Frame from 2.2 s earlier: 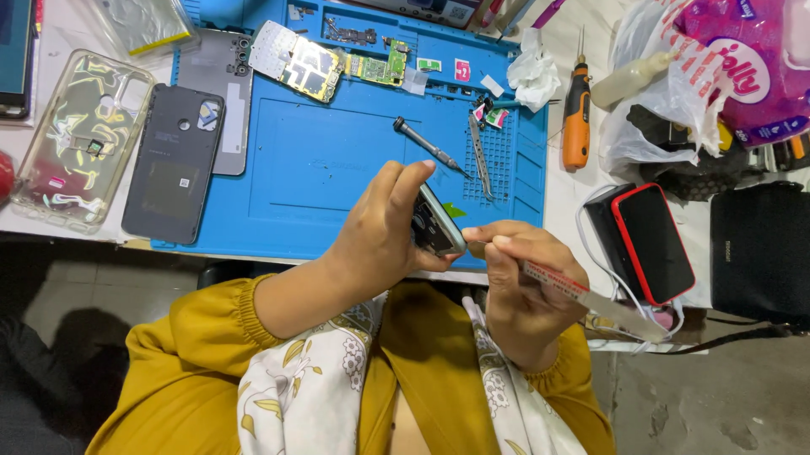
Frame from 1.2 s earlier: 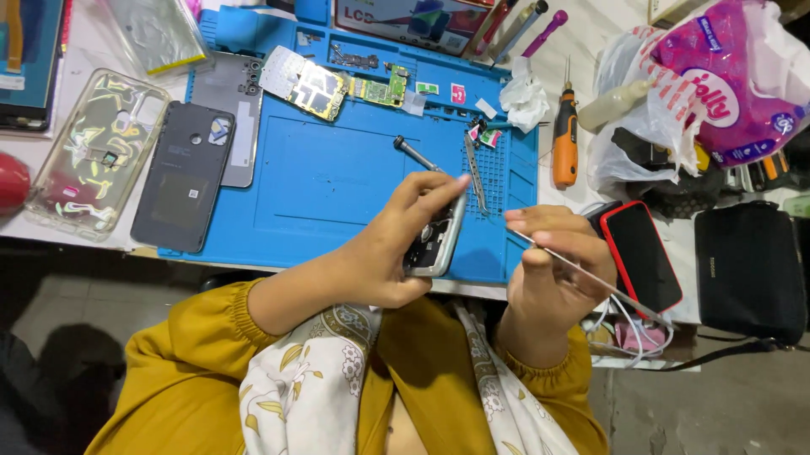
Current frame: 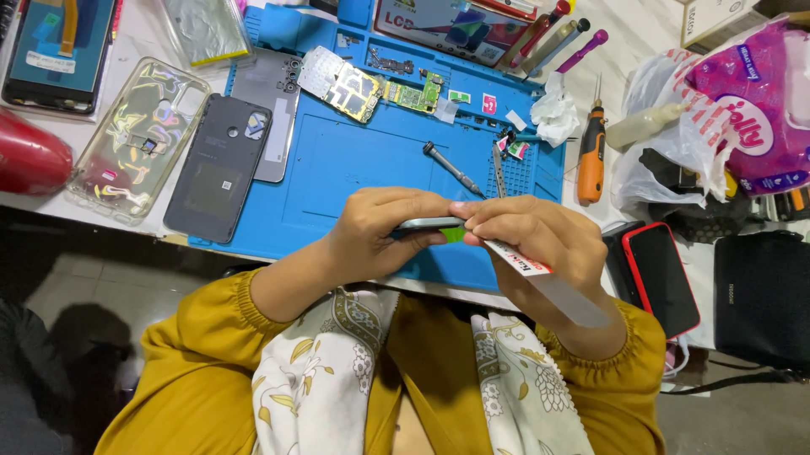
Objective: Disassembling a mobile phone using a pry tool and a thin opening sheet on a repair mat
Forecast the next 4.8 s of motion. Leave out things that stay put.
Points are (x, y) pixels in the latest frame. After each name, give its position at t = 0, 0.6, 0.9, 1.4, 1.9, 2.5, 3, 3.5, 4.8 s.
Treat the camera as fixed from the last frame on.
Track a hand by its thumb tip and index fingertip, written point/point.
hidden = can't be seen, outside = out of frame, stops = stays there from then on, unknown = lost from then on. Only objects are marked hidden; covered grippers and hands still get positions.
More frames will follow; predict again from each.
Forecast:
phone body with battery: (428, 226) (436, 229) (433, 221) (427, 217) (426, 211) (417, 211) (414, 200) (436, 237) (419, 230)
silver phone mid-frame with camera cover: (430, 222) (438, 226) (435, 218) (429, 214) (429, 207) (419, 208) (416, 196) (438, 233) (421, 228)
flat metal pry tool with red and white label: (538, 276) (481, 316) (541, 245) (578, 226) (523, 285) (538, 228) (514, 268) (550, 269) (497, 285)
left hand: (450, 232)/(457, 215) (459, 236)/(467, 215) (454, 228)/(461, 206) (437, 226)/(448, 204) (438, 222)/(445, 201) (440, 224)/(439, 201) (411, 215)/(383, 172) (435, 242)/(435, 216) (418, 233)/(417, 216)
right hand: (467, 225)/(475, 241) (463, 247)/(465, 256) (477, 216)/(485, 232) (486, 214)/(499, 220) (468, 216)/(476, 225) (489, 203)/(481, 211) (455, 223)/(486, 224) (460, 250)/(478, 251) (445, 252)/(456, 257)

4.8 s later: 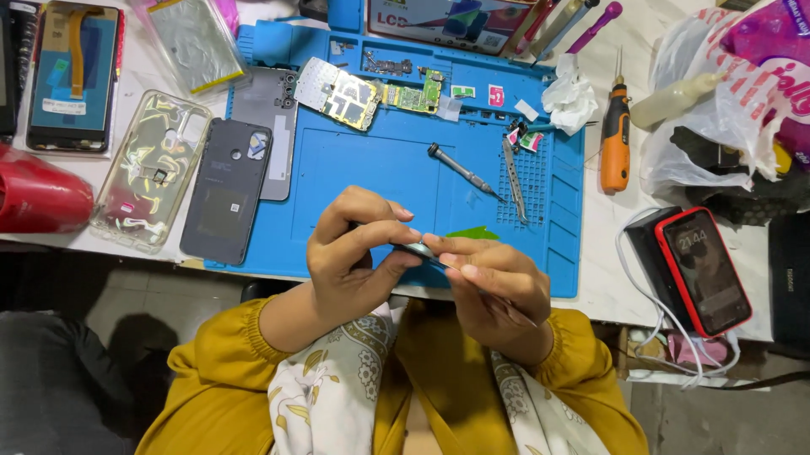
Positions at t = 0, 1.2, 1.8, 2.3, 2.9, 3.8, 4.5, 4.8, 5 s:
phone body with battery: (418, 252) (392, 242) (408, 243) (395, 239) (380, 243) (416, 258) (434, 250) (427, 244) (423, 244)
silver phone mid-frame with camera cover: (420, 249) (395, 240) (410, 239) (397, 237) (382, 240) (416, 252) (440, 246) (432, 241) (428, 241)
flat metal pry tool with red and white label: (504, 307) (428, 321) (508, 279) (512, 243) (452, 194) stops
left hand: (417, 256)/(416, 237) (392, 247)/(386, 227) (412, 252)/(392, 218) (369, 221)/(349, 195) (342, 224)/(322, 205) (389, 256)/(379, 239) (406, 256)/(389, 201) (432, 284)/(404, 170) (428, 286)/(402, 170)
right hand: (450, 270)/(460, 276) (415, 269)/(416, 282) (445, 255)/(462, 257) (476, 231)/(490, 228) (450, 255)/(454, 236) (463, 265)/(461, 257) (459, 301)/(449, 229) (449, 310)/(445, 220) (444, 307)/(441, 223)

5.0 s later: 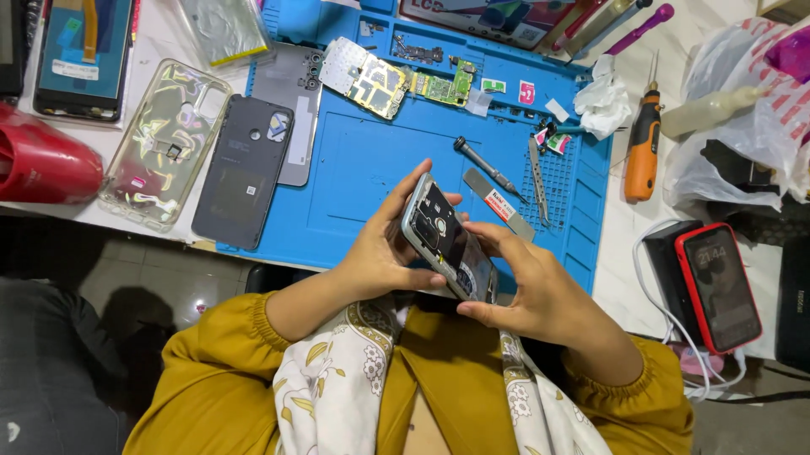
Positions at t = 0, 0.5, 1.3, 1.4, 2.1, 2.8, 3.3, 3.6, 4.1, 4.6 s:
phone body with battery: (445, 243) (429, 234) hidden hidden (461, 281) (459, 285) (444, 267) (419, 234) (398, 235) (387, 226)
silver phone mid-frame with camera cover: (451, 240) (436, 231) hidden hidden (465, 298) (465, 298) (456, 276) (438, 243) (421, 242) (400, 232)
left hand: (448, 287)/(428, 165) (442, 275)/(402, 155) (467, 326)/(474, 207) (469, 316)/(479, 209) (452, 308)/(472, 217) (450, 313)/(474, 220) (444, 307)/(455, 210) (438, 287)/(432, 182) (412, 283)/(400, 173) (397, 256)/(386, 164)
right hand: (462, 308)/(465, 222) (450, 292)/(445, 225) (440, 330)/(470, 314) (433, 338)/(464, 318) (460, 280)/(464, 259) (465, 307)/(462, 265) (467, 278)/(454, 243) (474, 198)/(468, 153) (429, 287)/(447, 218) (414, 274)/(439, 219)

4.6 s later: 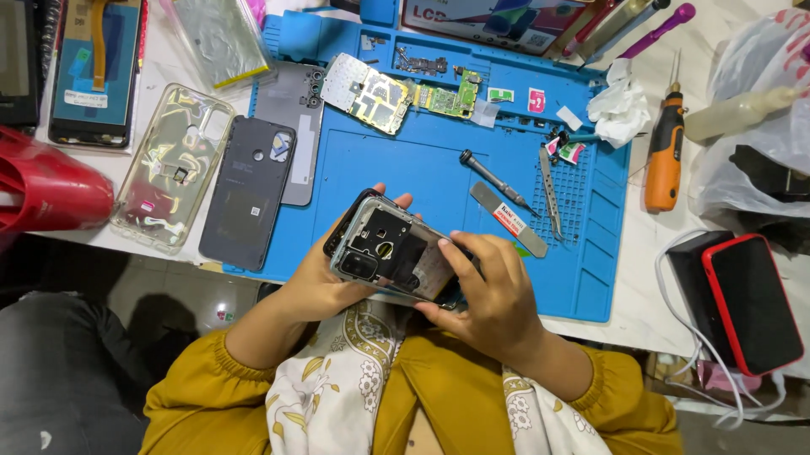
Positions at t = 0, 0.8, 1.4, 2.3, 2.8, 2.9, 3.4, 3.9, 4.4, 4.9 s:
phone body with battery: (386, 253) (402, 253) (399, 252) (397, 266) (402, 251) (400, 243) (392, 250) (402, 249) stops
silver phone mid-frame with camera cover: (400, 257) (420, 251) (451, 229) (460, 239) (513, 200) (540, 192) stops
left hand: (397, 283)/(384, 188) (384, 274)/(387, 217) (382, 256)/(393, 206) (381, 274)/(395, 246) (374, 255)/(383, 209) (372, 256)/(379, 191) (335, 220)/(341, 188) (350, 210)/(354, 183) (392, 224)/(411, 220) (392, 224)/(411, 222)
right hand: (417, 299)/(441, 242) (441, 313)/(465, 240) (506, 280)/(472, 222) (528, 292)/(480, 233) (531, 252)/(551, 203) (541, 237)/(576, 200) (519, 233)/(565, 201) (444, 277)/(456, 244) (443, 278)/(450, 247) (434, 277)/(443, 237)

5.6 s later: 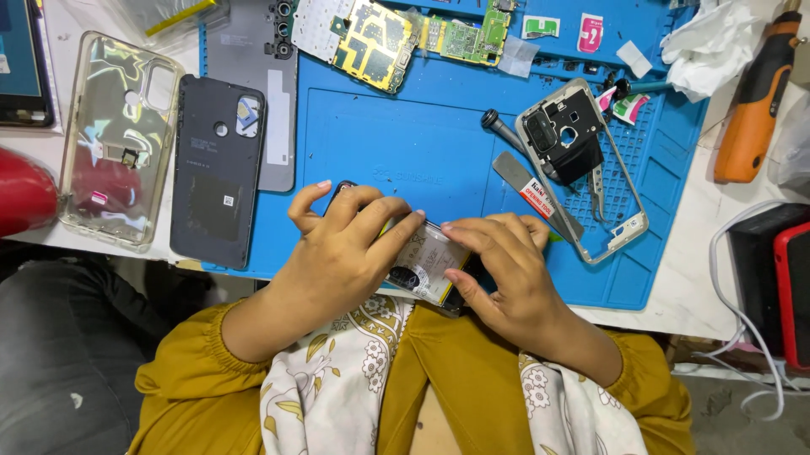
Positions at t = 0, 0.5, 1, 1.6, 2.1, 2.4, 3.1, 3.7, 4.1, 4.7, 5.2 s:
left hand: (389, 219)/(416, 216) (396, 225)/(414, 220) (401, 219)/(403, 220) (346, 198)/(362, 199) (341, 200)/(368, 202) (369, 211)/(393, 214) (372, 209)/(395, 220) (397, 237)/(430, 232) (397, 233)/(431, 235) (403, 244)/(445, 243) (397, 233)/(452, 226)
right hand: (449, 268)/(444, 234) (460, 259)/(452, 240) (469, 262)/(463, 249) (471, 260)/(465, 253) (470, 260)/(464, 254) (489, 254)/(478, 247) (504, 254)/(472, 251) (501, 257)/(474, 246) (502, 245)/(452, 241) (513, 247)/(475, 255) (471, 278)/(482, 247)

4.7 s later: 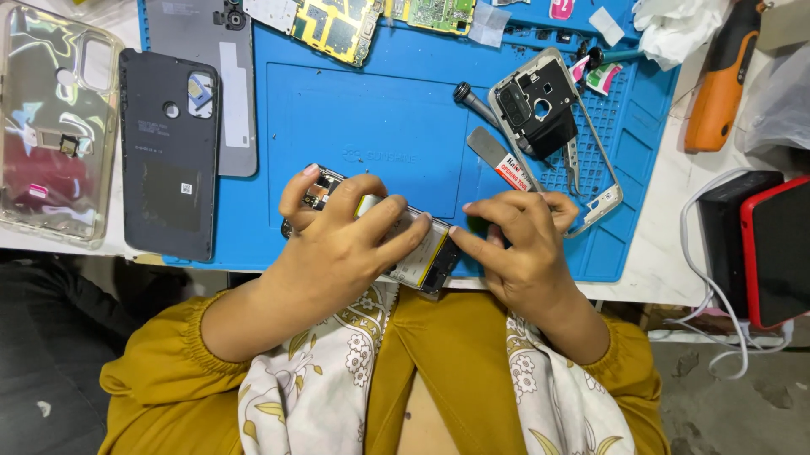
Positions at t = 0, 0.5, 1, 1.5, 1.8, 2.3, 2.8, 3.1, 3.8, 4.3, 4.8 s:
phone body with battery: (390, 238) (391, 232) (381, 235) (393, 234) (393, 237) (392, 231) (394, 228) (395, 229) (403, 231) (411, 233) (416, 233)
silver phone mid-frame with camera cover: (554, 140) (554, 140) (554, 140) (554, 140) (554, 144) (560, 148) (514, 162) (511, 164) (528, 168) (535, 174) (531, 177)
left hand: (379, 225)/(422, 222) (372, 213)/(428, 203) (364, 268)/(368, 182) (358, 267)/(365, 184) (386, 274)/(382, 187) (388, 252)/(373, 203) (387, 249)/(378, 200) (376, 228)/(374, 199) (403, 229)/(388, 201) (413, 221)/(407, 202) (445, 239)/(427, 204)
right hand: (492, 223)/(453, 232) (450, 257)/(460, 224) (411, 286)/(435, 242) (512, 217)/(594, 136) (532, 209)/(605, 125) (546, 210)/(636, 136) (511, 230)/(582, 148) (509, 231)/(578, 153) (522, 235)/(602, 164) (531, 237)/(611, 169) (532, 241)/(611, 173)

